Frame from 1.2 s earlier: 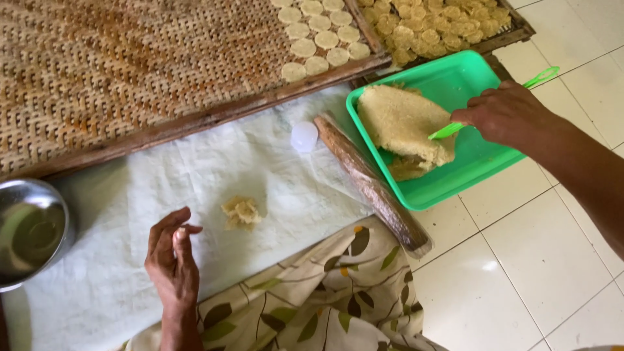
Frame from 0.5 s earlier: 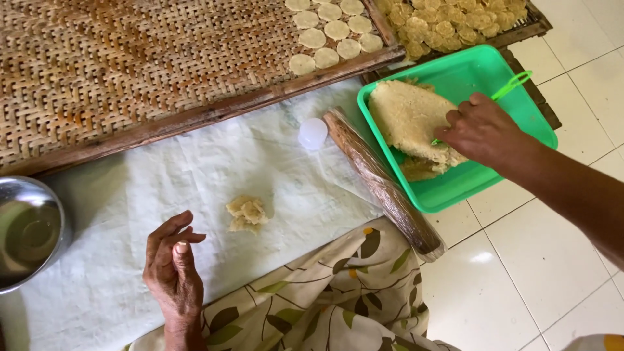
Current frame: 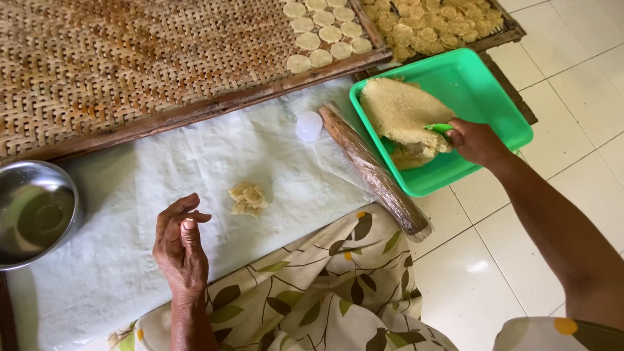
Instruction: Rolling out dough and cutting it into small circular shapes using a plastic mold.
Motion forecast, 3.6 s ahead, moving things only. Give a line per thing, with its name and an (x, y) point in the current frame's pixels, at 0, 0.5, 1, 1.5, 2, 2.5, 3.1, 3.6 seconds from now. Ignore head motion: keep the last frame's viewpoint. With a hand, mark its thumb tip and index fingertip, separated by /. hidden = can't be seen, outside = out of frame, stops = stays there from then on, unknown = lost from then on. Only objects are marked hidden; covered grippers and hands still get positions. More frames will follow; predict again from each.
green plastic spatula: (460, 136) (460, 143) (476, 157) (471, 164) (453, 164) (414, 119) (261, 167) (401, 104)
small chunk of dough: hidden (427, 150) (431, 147) (433, 149) (427, 154) (401, 134) (246, 195) (245, 195)
left hand: (192, 215)/(204, 211) (191, 215)/(200, 205) (197, 214)/(205, 202) (197, 215)/(205, 202) (200, 216)/(205, 203) (183, 218)/(195, 204) (215, 217)/(202, 211) (212, 210)/(211, 210)
right hand: (448, 134)/(449, 131) (452, 134)/(455, 144) (468, 153)/(472, 148) (457, 149)/(455, 143) (418, 160)/(444, 152) (405, 139)/(406, 132) (253, 195)/(255, 159) (398, 120)/(396, 91)

